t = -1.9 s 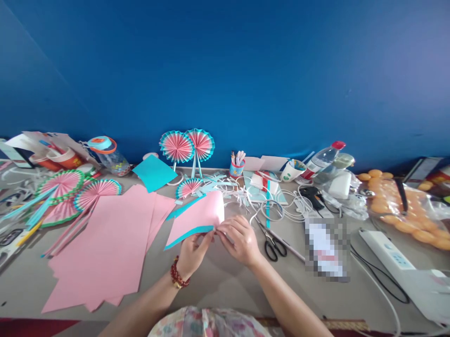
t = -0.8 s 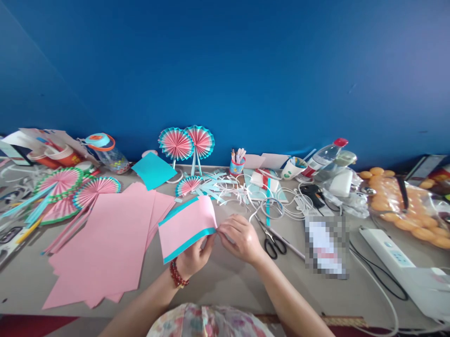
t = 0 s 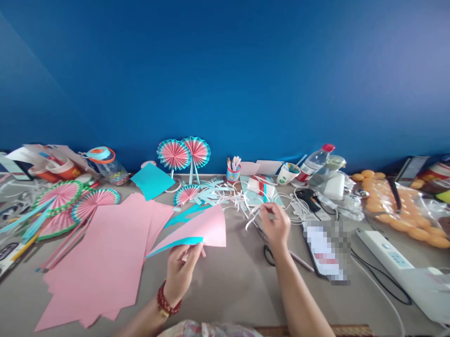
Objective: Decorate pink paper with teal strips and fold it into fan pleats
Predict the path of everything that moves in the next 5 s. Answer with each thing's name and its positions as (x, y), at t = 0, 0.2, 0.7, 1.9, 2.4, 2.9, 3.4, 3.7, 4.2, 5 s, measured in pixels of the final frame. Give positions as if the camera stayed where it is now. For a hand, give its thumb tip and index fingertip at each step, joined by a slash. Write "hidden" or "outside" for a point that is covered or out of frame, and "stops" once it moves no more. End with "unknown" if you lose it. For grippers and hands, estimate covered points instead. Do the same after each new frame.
pink paper sheet with teal edges: (197, 229) (201, 241) (198, 256) (199, 268) stops
teal paper strip: hidden hidden hidden hidden (198, 209) (204, 210) (196, 195) (202, 193) (225, 211) (223, 219)
white tape backing strip: (252, 218) (251, 221) (232, 230) (234, 231) (234, 231) (234, 231) (234, 231) (234, 231) hidden hidden
left hand: (199, 246)/(200, 261) (198, 262)/(200, 277) (201, 290)/(212, 310) (186, 223)/(191, 222) (188, 220)/(190, 219) (199, 211)/(201, 213) (194, 194)/(194, 195) (198, 196)/(198, 197) (215, 214)/(217, 215) (213, 221)/(214, 218)
right hand: (263, 208)/(261, 211) (258, 209)/(259, 215) (230, 228)/(224, 228) (228, 230)/(225, 229) (240, 214)/(238, 211) (239, 215)/(236, 214) (238, 216)/(233, 215) (231, 220)/(228, 217) (234, 228)/(230, 227) (233, 215)/(233, 218)

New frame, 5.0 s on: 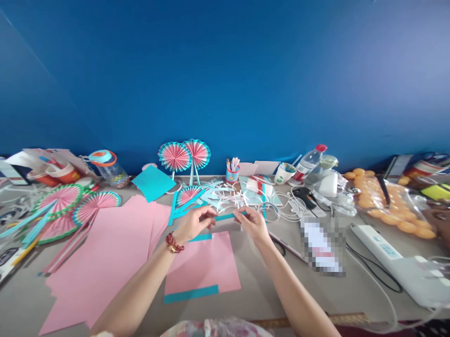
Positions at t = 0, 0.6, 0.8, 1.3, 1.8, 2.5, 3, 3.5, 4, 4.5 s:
teal paper strip: (224, 217) (225, 224) (226, 225) (221, 230) (221, 232) stops
left hand: (215, 219)/(216, 217) (217, 222)/(218, 224) (214, 224)/(216, 224) (211, 226)/(215, 223) (210, 230)/(209, 233) stops
right hand: (234, 213)/(234, 216) (225, 226)/(223, 226) (228, 229)/(230, 229) (230, 229)/(232, 233) stops

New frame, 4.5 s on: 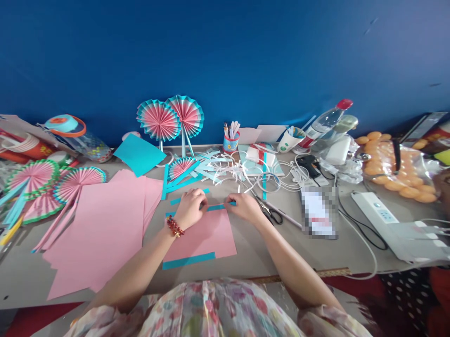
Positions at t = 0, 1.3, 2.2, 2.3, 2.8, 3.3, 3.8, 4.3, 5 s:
teal paper strip: (217, 207) (217, 207) (217, 207) (217, 207) (216, 207) (221, 207) (226, 206) (231, 205) (218, 204)
left hand: (205, 204)/(205, 206) (205, 205)/(205, 207) (205, 205)/(205, 207) (205, 205)/(205, 207) (202, 203)/(205, 203) (214, 243)/(219, 211) (220, 229)/(226, 209) (220, 221)/(226, 208) (218, 209)/(217, 210)

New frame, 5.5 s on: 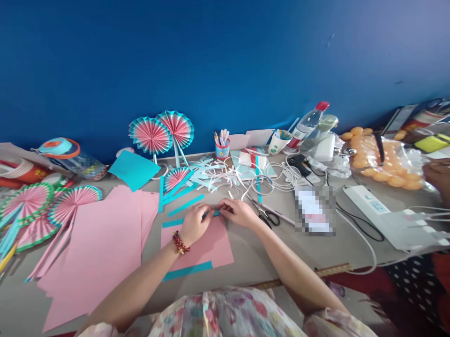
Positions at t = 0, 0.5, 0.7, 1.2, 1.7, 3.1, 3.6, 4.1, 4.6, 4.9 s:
teal paper strip: (215, 213) (219, 212) (217, 210) (213, 210) (211, 208) (208, 208) (206, 208) (202, 211) (204, 210) (211, 215)
right hand: (223, 212)/(218, 210) (224, 212)/(223, 213) (224, 212)/(223, 213) (224, 212)/(222, 213) (224, 212)/(223, 212) (225, 210)/(222, 212) (223, 210)/(223, 212) (227, 207)/(222, 209) (222, 209)/(222, 209) (233, 207)/(234, 205)

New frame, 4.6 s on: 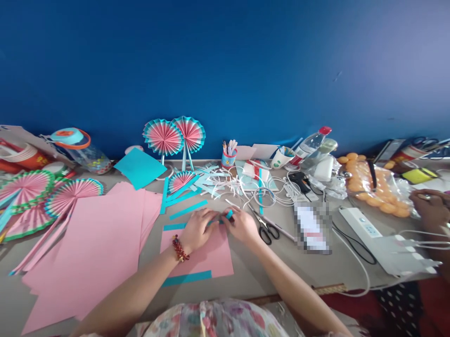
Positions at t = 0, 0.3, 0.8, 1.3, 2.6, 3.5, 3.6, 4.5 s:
pink paper sheet with teal edges: (198, 253) (198, 253) (198, 253) (198, 253) (196, 264) (192, 269) stops
black-handled scissors: (265, 227) (265, 227) (265, 227) (260, 226) (276, 247) (237, 230) (236, 229) (219, 226)
teal paper strip: (227, 215) (233, 219) (233, 223) (237, 248) stops
left hand: (217, 222)/(221, 217) (218, 225)/(224, 221) (219, 227)/(227, 222) (216, 227)/(225, 220) (210, 225)/(213, 225) (208, 236)/(207, 227) (205, 236)/(203, 229) (205, 232)/(204, 227)
right hand: (225, 217)/(225, 217) (236, 215)/(236, 214) (240, 222)/(237, 221) (253, 225)/(252, 226) (278, 251)/(279, 251) (235, 237)/(238, 230) unknown

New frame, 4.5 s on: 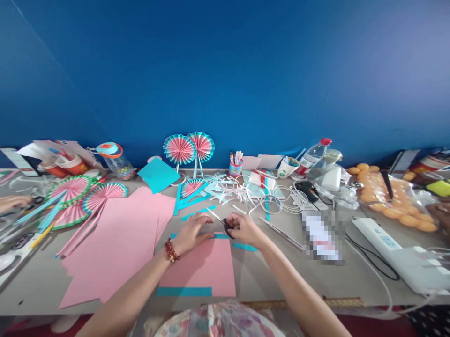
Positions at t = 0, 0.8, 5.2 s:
pink paper sheet with teal edges: (198, 267) (208, 238) hidden
black-handled scissors: (226, 226) (236, 199) (256, 240)
left hand: (214, 232)/(213, 227) (211, 270)/(217, 208) unknown
right hand: (227, 233)/(230, 228) (228, 204)/(231, 203) (257, 251)/(262, 251)

